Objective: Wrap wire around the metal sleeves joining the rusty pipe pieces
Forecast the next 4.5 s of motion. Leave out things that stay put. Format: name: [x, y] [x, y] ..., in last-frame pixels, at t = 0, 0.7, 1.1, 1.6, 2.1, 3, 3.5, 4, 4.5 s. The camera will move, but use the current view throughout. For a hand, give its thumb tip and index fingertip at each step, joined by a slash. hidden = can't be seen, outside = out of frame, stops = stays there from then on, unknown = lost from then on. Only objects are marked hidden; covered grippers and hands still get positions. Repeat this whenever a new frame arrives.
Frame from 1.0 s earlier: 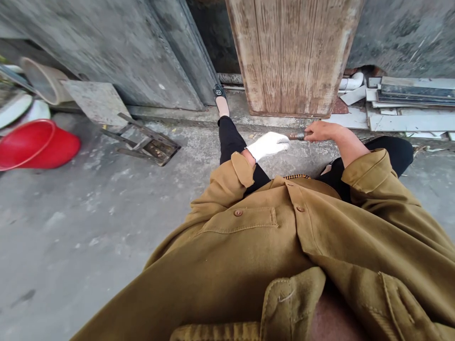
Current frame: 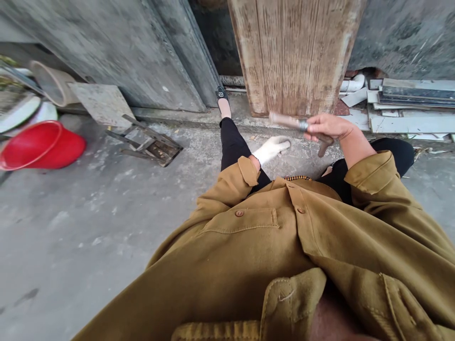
rusty bent pipe with wire-wrapped sleeve: [303, 125] [304, 123] [304, 147] [313, 113] [299, 159] [297, 160] [295, 127] [304, 135] [310, 106]
right hand: [302, 135]/[309, 139] [303, 131]/[308, 136] [307, 150]/[313, 151] [310, 120]/[316, 126] [303, 164]/[312, 160] [301, 167]/[310, 163] [294, 132]/[301, 137] [309, 140]/[308, 145] [305, 111]/[312, 116]

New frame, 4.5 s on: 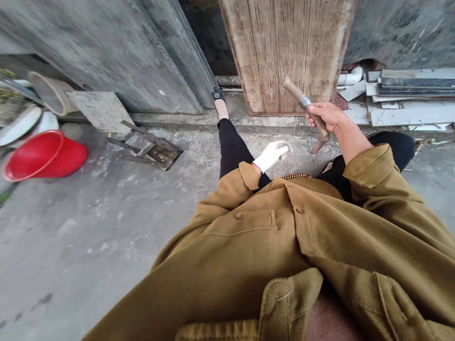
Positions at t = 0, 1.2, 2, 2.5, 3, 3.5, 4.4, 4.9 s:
rusty bent pipe with wire-wrapped sleeve: [306, 102] [322, 88] [307, 138] [308, 110] [307, 103] [302, 137] [299, 154] [307, 118]
left hand: [293, 148]/[291, 152] [281, 146]/[280, 149] [281, 128]/[283, 131] [284, 119]/[290, 129] [288, 126]/[297, 136] [287, 144]/[290, 144] stops
right hand: [301, 108]/[309, 113] [324, 89]/[319, 95] [313, 144]/[306, 143] [311, 116]/[308, 118] [311, 109]/[306, 109] [308, 141]/[308, 140] [308, 160]/[310, 156] [311, 128]/[313, 127]

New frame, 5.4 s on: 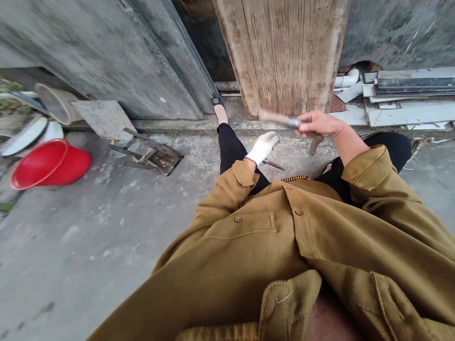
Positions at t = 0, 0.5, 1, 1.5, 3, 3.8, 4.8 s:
rusty bent pipe with wire-wrapped sleeve: [294, 123] [300, 159] [301, 121] [290, 135] [285, 115] [288, 120] [293, 120]
left hand: [281, 138]/[279, 144] [284, 140]/[282, 144] [286, 150]/[284, 155] [284, 147]/[280, 152] [281, 153]/[280, 159] [289, 160]/[288, 160] [280, 157]/[280, 161]
right hand: [296, 134]/[299, 134] [308, 163]/[309, 159] [303, 127]/[306, 127] [294, 144]/[298, 145] [291, 127]/[295, 129] [292, 130]/[298, 133] [298, 127]/[299, 124]

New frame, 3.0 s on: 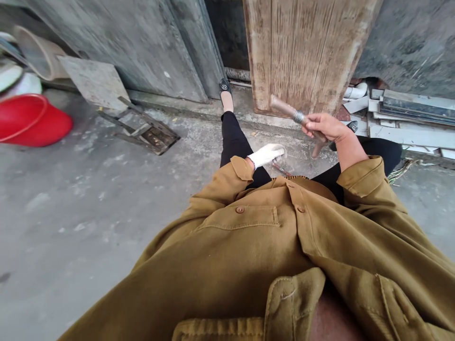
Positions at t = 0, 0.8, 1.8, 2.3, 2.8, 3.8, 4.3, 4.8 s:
rusty bent pipe with wire-wrapped sleeve: [299, 117] [300, 122] [302, 124] [290, 146] [296, 154] [293, 154] [301, 149] [303, 124]
left hand: [286, 152]/[284, 158] [293, 161]/[292, 161] [285, 157]/[283, 161] [283, 142]/[279, 147] [283, 154]/[282, 158] [280, 134]/[281, 140] [286, 151]/[285, 154] [292, 157]/[290, 163]
right hand: [303, 129]/[306, 132] [303, 133]/[307, 136] [305, 131]/[307, 128] [296, 151]/[293, 152] [304, 157]/[302, 157] [301, 158]/[293, 155] [308, 153]/[305, 152] [305, 130]/[306, 130]

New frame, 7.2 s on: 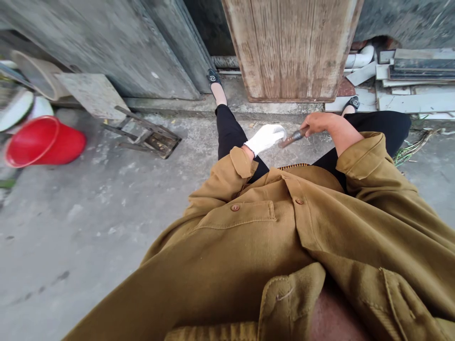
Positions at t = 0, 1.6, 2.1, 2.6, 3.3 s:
rusty bent pipe with wire-wrapped sleeve: [298, 135] [296, 145] [299, 110] [288, 142] [289, 148]
right hand: [305, 137]/[301, 135] [304, 148]/[304, 146] [301, 119]/[304, 117] [299, 150]/[299, 145] [301, 148]/[296, 149]

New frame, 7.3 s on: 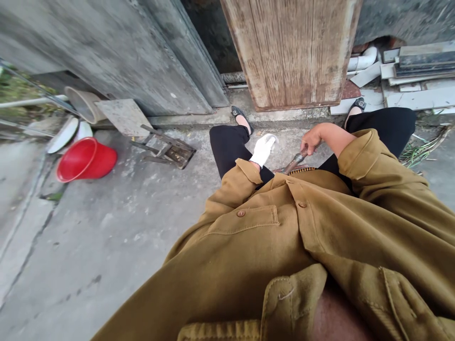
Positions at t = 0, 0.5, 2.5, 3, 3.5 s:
rusty bent pipe with wire-wrapped sleeve: [299, 158] [297, 140] [304, 151] [297, 108] [289, 126]
left hand: [277, 137]/[277, 143] [287, 149]/[286, 153] [285, 142]/[284, 145] [290, 145]/[289, 150] [286, 139]/[285, 144]
right hand: [310, 158]/[308, 156] [307, 142]/[304, 140] [316, 150]/[312, 151] [304, 118]/[303, 117] [296, 135]/[294, 133]

